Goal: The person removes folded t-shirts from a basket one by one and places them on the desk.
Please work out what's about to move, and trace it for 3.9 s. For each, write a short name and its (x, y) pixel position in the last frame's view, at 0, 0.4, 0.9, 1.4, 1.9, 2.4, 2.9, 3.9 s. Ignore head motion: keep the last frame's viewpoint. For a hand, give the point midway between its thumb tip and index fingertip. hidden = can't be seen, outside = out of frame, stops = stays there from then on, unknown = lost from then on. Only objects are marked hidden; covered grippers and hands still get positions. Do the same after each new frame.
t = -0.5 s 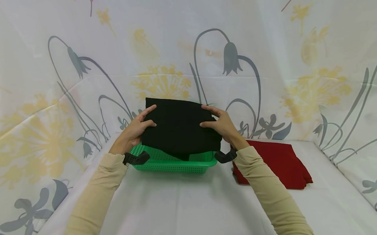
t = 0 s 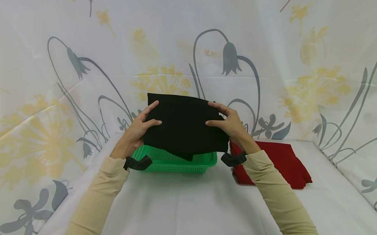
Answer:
folded black t-shirt: (186, 125) (195, 126) (210, 129) (228, 137) (252, 149) (275, 166) (299, 186) (288, 205)
left hand: (161, 111) (168, 111) (179, 112) (196, 120) (215, 130) (236, 144) (254, 160) (253, 191)
right hand: (209, 113) (220, 112) (238, 117) (259, 126) (288, 138) (314, 157) (339, 175) (312, 191)

